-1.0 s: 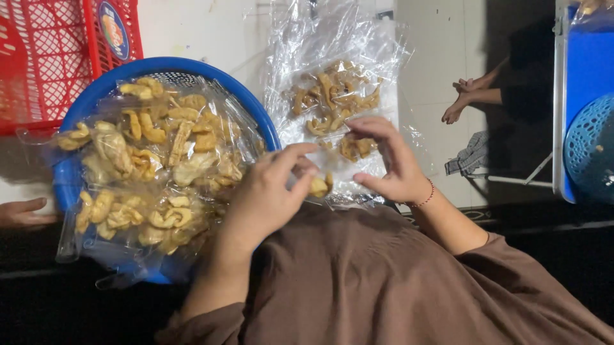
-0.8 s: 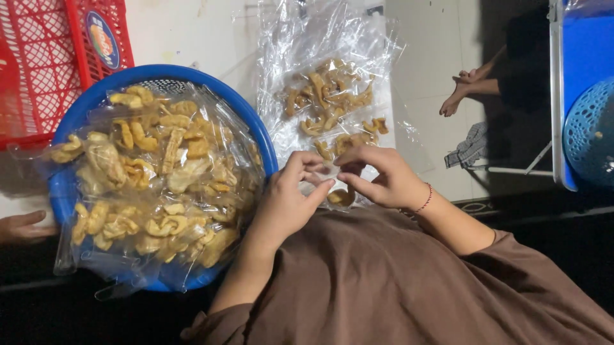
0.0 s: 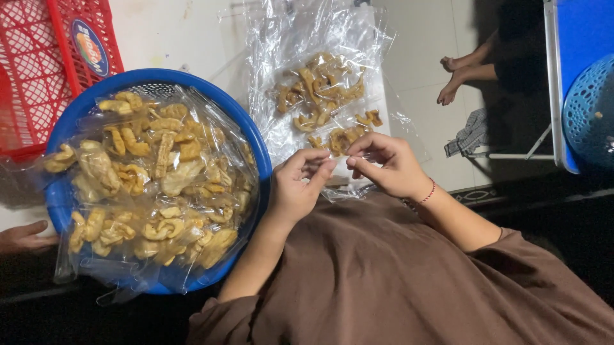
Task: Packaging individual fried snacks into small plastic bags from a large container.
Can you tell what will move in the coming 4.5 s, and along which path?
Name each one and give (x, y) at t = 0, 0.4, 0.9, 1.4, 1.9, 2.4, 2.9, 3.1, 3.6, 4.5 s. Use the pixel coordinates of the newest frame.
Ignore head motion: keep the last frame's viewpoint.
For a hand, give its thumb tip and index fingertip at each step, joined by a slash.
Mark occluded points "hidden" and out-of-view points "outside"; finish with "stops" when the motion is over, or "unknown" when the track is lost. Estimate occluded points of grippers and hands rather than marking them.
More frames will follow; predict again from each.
small clear plastic bag of fried snacks: (341, 174) (343, 181) (343, 179) (342, 181) (341, 182) (340, 183) (333, 189) (335, 190) (342, 181) (342, 174)
left hand: (330, 162)/(328, 155) (332, 167)/(337, 164) (334, 165)/(332, 159) (337, 173)/(337, 169) (332, 169)/(335, 168) (330, 172)/(331, 170) (322, 176)/(328, 176) (325, 182)/(326, 180) (332, 160)/(339, 160) (335, 162)/(337, 160)
right hand: (350, 161)/(348, 155) (354, 162)/(351, 161) (352, 165)/(352, 158) (352, 166)/(352, 168) (356, 163)/(350, 161) (348, 170)/(348, 168) (343, 171)/(341, 170) (341, 175)/(342, 178) (351, 158)/(348, 156) (347, 156)/(345, 158)

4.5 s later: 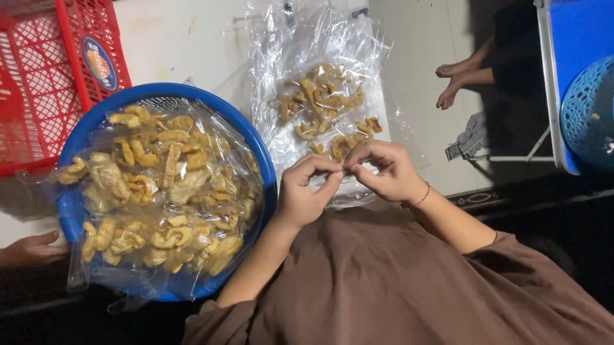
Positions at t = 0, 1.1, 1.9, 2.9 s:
right hand: (350, 165)/(347, 167) (354, 169)/(354, 151) (347, 169)/(345, 158) (346, 173)/(345, 175)

